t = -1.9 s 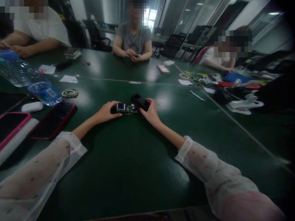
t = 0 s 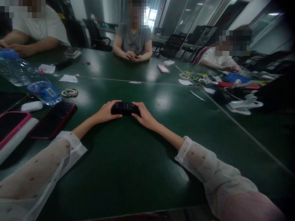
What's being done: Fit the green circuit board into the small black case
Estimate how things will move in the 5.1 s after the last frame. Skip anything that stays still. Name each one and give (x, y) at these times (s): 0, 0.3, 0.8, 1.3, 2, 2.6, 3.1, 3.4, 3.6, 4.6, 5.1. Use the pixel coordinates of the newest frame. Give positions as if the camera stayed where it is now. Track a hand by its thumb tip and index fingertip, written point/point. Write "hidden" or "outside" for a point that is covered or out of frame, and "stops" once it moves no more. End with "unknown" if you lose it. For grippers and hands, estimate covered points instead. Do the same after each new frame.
small black case cover: (126, 108) (126, 108) (127, 108) (127, 108) (127, 108) (126, 108) (125, 108) (126, 108) (126, 108) (128, 108) (139, 98)
right hand: (134, 115)/(132, 103) (133, 114)/(133, 102) (133, 114)/(134, 102) (133, 115)/(134, 103) (133, 115)/(134, 103) (133, 115)/(133, 101) (133, 115)/(132, 103) (133, 115)/(132, 103) (133, 115)/(132, 103) (133, 114)/(134, 104) (141, 105)/(148, 97)

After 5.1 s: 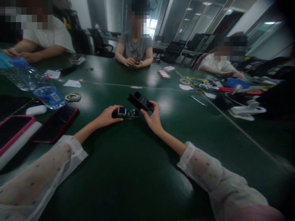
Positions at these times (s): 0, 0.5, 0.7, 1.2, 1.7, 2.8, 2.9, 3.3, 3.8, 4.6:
small black case cover: (141, 103) (143, 106) (143, 106) (143, 107) (141, 103) (128, 113) (128, 113) (129, 113) (141, 103) (142, 106)
right hand: (142, 110)/(149, 102) (144, 111)/(150, 105) (143, 112)/(149, 105) (143, 113)/(150, 104) (143, 109)/(148, 101) (134, 119)/(134, 108) (134, 120)/(134, 108) (134, 120)/(135, 109) (142, 110)/(148, 103) (142, 113)/(149, 104)

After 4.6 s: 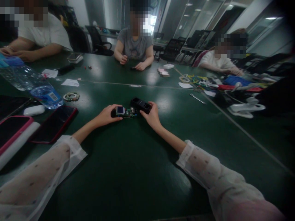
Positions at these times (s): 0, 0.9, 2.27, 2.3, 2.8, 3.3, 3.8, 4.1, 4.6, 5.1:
small black case cover: (141, 105) (141, 105) (129, 109) (129, 109) (126, 112) (129, 112) (129, 109) (137, 102) (139, 103) (142, 104)
right hand: (142, 112)/(148, 103) (142, 111)/(147, 104) (135, 116)/(135, 103) (135, 116)/(135, 103) (133, 120)/(132, 106) (133, 119)/(134, 108) (134, 117)/(136, 105) (140, 111)/(146, 100) (142, 110)/(147, 102) (143, 111)/(149, 103)

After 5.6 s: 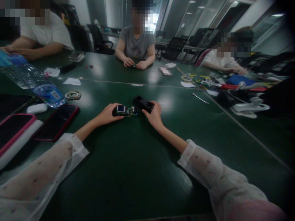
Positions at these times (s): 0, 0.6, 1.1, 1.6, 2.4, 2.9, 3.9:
small black case cover: (143, 104) (143, 101) (132, 106) (129, 108) (127, 111) (129, 111) (131, 111)
right hand: (144, 110)/(150, 102) (145, 107)/(150, 99) (137, 113)/(139, 100) (136, 115)/(136, 102) (133, 120)/(133, 105) (134, 118)/(135, 107) (135, 117)/(136, 107)

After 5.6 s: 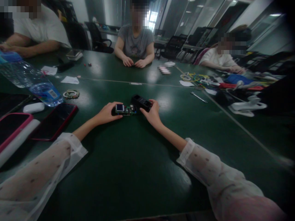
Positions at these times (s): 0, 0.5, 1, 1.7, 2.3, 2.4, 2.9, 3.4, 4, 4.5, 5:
small black case cover: (142, 103) (142, 103) (142, 100) (129, 106) (126, 110) (126, 110) (126, 110) (127, 110) (128, 110) (130, 108) (139, 98)
right hand: (142, 109)/(149, 100) (142, 109)/(148, 101) (143, 107)/(148, 100) (136, 113)/(137, 99) (133, 117)/(132, 103) (133, 118)/(133, 103) (133, 117)/(133, 103) (133, 118)/(133, 103) (134, 117)/(134, 105) (134, 115)/(135, 104) (142, 107)/(148, 97)

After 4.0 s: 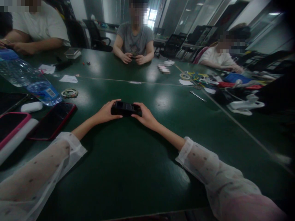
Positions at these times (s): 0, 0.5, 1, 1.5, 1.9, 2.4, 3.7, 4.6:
small black case cover: (127, 109) (129, 107) (138, 97) (144, 99) (148, 100) (146, 100) (145, 100) (130, 104)
right hand: (133, 116)/(133, 104) (133, 114)/(134, 103) (141, 106)/(147, 96) unknown

